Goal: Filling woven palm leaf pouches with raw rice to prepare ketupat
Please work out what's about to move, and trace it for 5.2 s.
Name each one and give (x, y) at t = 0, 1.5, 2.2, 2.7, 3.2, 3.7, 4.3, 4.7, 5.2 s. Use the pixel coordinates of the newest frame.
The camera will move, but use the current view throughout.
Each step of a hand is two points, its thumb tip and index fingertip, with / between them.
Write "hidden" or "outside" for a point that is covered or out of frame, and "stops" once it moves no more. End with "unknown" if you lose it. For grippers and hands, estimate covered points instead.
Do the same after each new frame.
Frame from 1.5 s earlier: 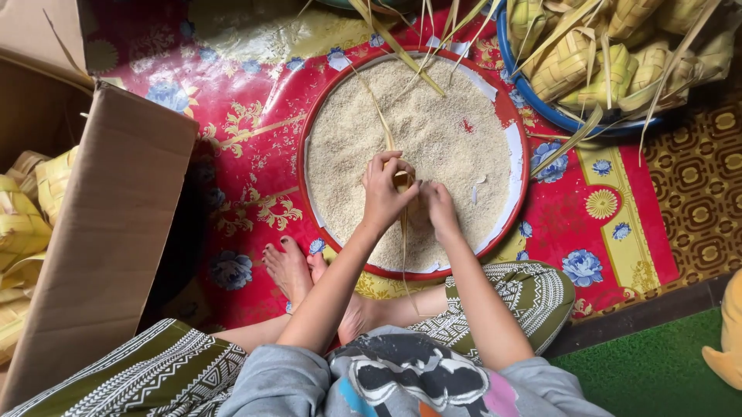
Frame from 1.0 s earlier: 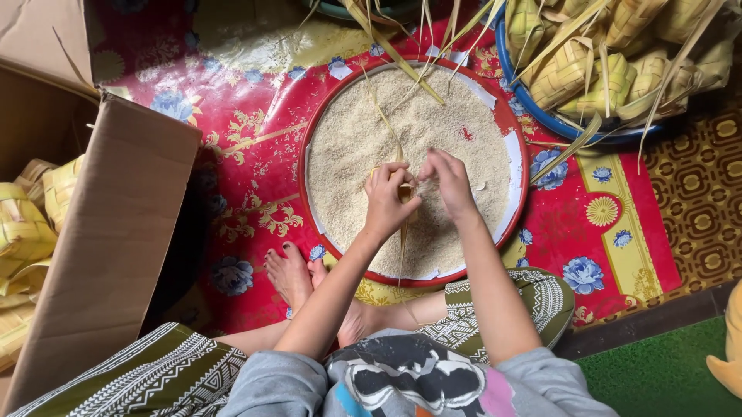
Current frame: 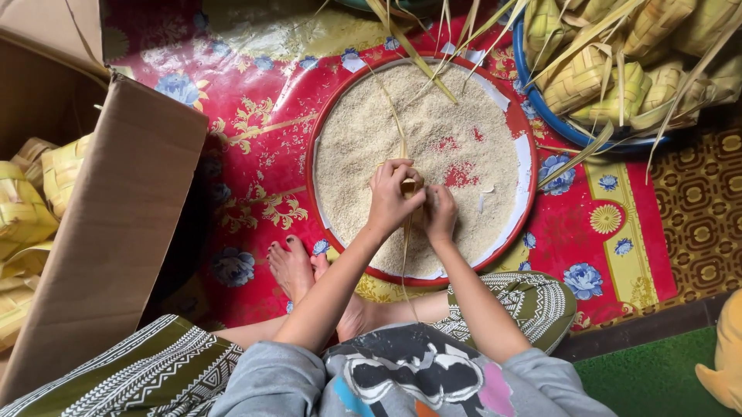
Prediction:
right hand: (422, 190)/(424, 189) (464, 134)/(453, 165) (420, 194)/(421, 198) (465, 156)/(450, 186) (421, 183)/(417, 184) (420, 200)/(418, 195) (468, 151)/(460, 176) (454, 176)/(444, 177) (420, 202)/(421, 210)

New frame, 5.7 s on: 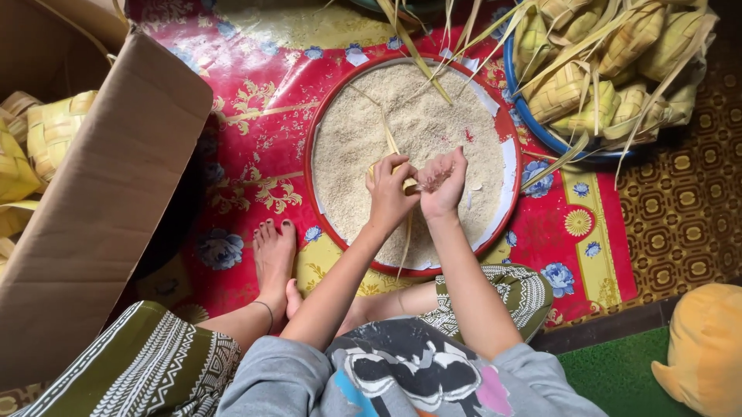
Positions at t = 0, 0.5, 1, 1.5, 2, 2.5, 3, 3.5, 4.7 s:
left hand: (417, 192)/(416, 181) (417, 186)/(408, 180) (417, 188)/(408, 180) (417, 188)/(410, 180) (419, 188)/(411, 179) (417, 188)/(412, 178) (418, 188)/(413, 179) (417, 186)/(411, 177) (416, 177)/(411, 168)
right hand: (463, 147)/(449, 173) (403, 227)/(414, 197) (457, 160)/(449, 185) (417, 189)/(411, 175) (425, 195)/(426, 186) (466, 149)/(457, 173) (419, 202)/(429, 192) (463, 157)/(451, 175) (461, 148)/(452, 164)

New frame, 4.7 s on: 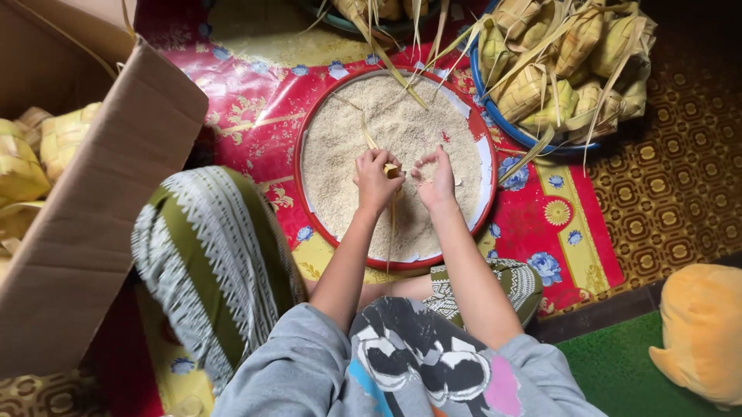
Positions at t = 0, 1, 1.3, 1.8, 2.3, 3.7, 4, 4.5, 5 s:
left hand: (400, 177)/(394, 168) (386, 189)/(383, 176) (389, 187)/(387, 176) (393, 187)/(388, 178) (391, 176)/(386, 168) (395, 184)/(390, 173) (395, 188)/(391, 178) (395, 182)/(390, 173) (396, 182)/(391, 173)
right hand: (439, 148)/(432, 162) (424, 188)/(416, 193) (443, 162)/(433, 179) (440, 152)/(428, 178) (394, 199)/(400, 184) (428, 170)/(415, 185) (391, 206)/(392, 196) (445, 164)/(430, 188) (402, 189)/(404, 193)

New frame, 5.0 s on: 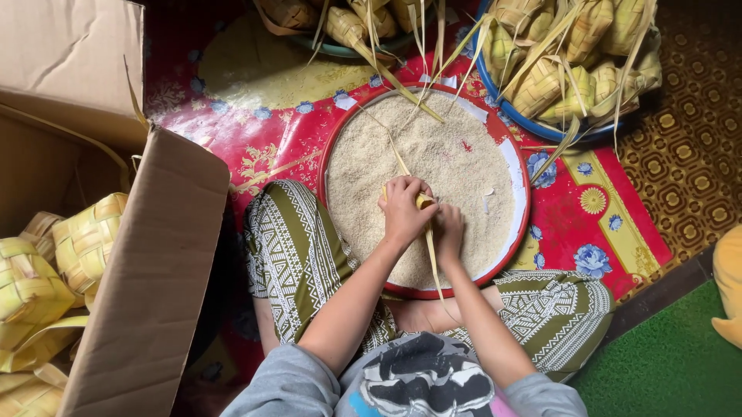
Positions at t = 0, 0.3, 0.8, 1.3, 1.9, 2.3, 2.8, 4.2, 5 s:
right hand: (436, 209)/(438, 212) (432, 212)/(426, 216) (467, 168)/(460, 195) (428, 226)/(428, 223) (480, 164)/(470, 194) (446, 207)/(458, 208) (448, 204)/(447, 201) (449, 193)/(450, 189) (438, 240)/(443, 236)

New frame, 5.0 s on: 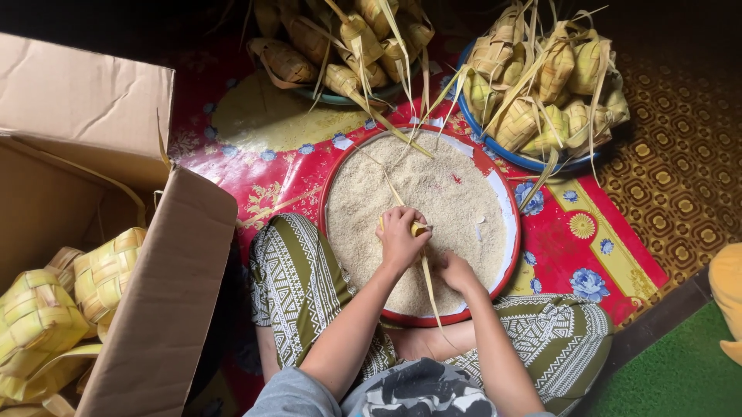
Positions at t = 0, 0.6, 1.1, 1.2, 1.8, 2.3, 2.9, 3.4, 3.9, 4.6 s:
right hand: (436, 271)/(440, 267) (446, 224)/(449, 221) (442, 259)/(450, 251) (444, 256)/(449, 251) (440, 243)/(443, 234) (445, 248)/(444, 244) (451, 257)/(465, 246) (444, 248)/(445, 242) (439, 267)/(444, 256) (438, 238)/(439, 228)

